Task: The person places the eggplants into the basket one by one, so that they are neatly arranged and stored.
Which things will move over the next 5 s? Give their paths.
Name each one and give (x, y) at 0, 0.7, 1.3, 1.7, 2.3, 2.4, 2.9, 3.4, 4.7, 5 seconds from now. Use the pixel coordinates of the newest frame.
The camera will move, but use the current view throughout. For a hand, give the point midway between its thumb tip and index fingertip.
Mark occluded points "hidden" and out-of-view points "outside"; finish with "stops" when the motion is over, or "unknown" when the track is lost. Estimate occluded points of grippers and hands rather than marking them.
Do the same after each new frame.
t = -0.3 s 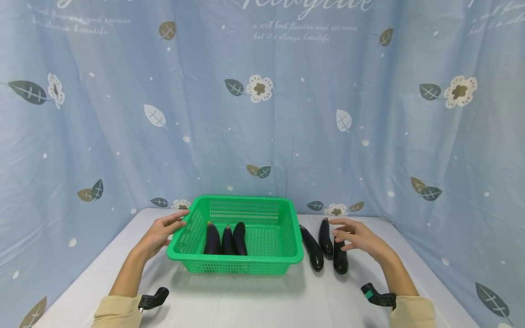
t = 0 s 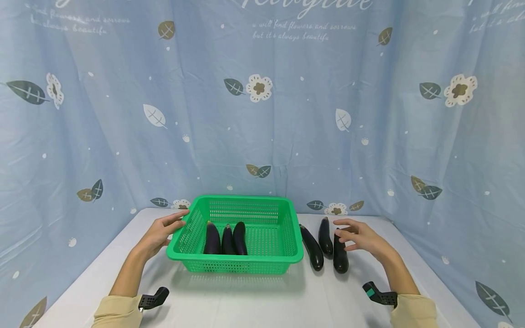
right hand: (335, 229) (339, 233) (339, 236) (338, 241) (336, 244) stops

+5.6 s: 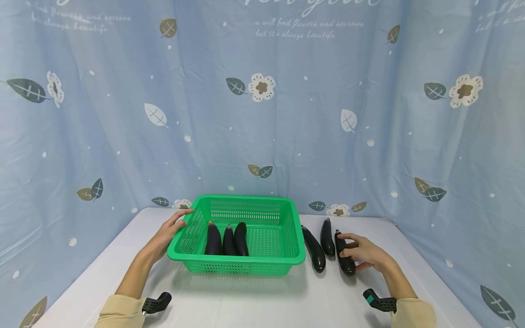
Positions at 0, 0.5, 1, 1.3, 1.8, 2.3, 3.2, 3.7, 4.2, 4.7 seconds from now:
long dark purple eggplant: (345, 253) (345, 251) (345, 249) (344, 246) (341, 240) (335, 234) (322, 224) (317, 222) (308, 221) (298, 221)
right hand: (341, 248) (342, 246) (343, 243) (342, 240) (340, 234) (332, 227) (318, 217) (313, 215) (303, 213) (293, 214)

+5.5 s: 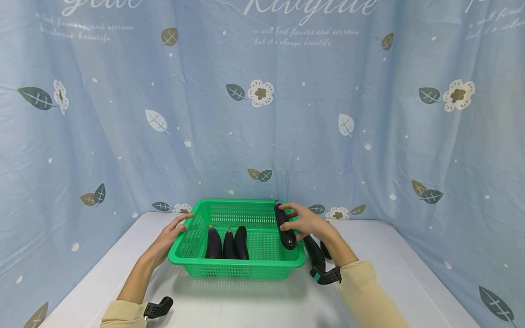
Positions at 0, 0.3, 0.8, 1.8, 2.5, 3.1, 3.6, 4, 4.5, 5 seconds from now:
long dark purple eggplant: (285, 226) (282, 227) (274, 231) (263, 237) (257, 240) (256, 244) stops
right hand: (278, 218) (275, 218) (266, 223) (255, 230) (249, 234) (248, 242) stops

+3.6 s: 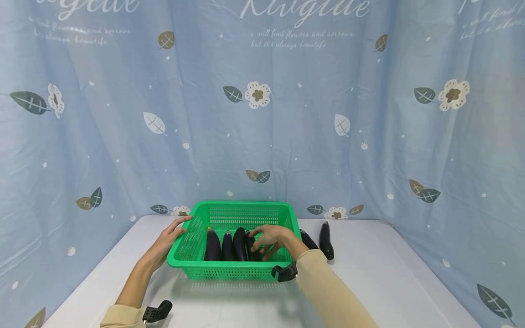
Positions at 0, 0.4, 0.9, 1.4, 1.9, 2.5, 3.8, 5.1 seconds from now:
right hand: (247, 245) (248, 244) (249, 246) (250, 245) (251, 242) (262, 235) (300, 225) (327, 234)

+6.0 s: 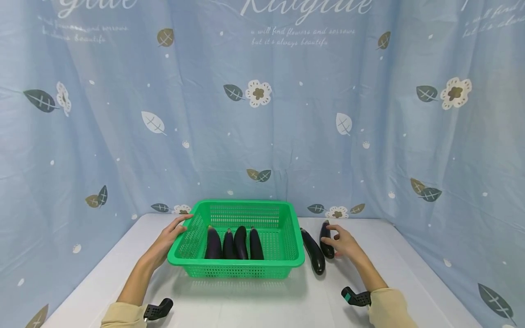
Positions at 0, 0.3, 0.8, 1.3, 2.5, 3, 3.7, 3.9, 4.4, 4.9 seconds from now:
short dark purple eggplant: (326, 240) (326, 239) (328, 240) (328, 241) (330, 240) (329, 237) (326, 231) (325, 230) (321, 228) (316, 227)
right hand: (325, 236) (323, 236) (324, 238) (323, 239) (325, 237) (326, 234) (322, 227) (321, 226) (317, 224) (312, 224)

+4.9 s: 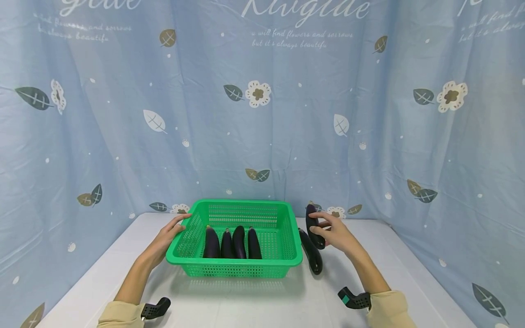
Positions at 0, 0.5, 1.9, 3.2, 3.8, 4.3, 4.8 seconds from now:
short dark purple eggplant: (314, 226) (309, 227) (296, 227) (277, 228) (270, 233) (267, 237) (267, 240)
right hand: (310, 224) (304, 225) (291, 223) (270, 224) (260, 229) (257, 233) (257, 235)

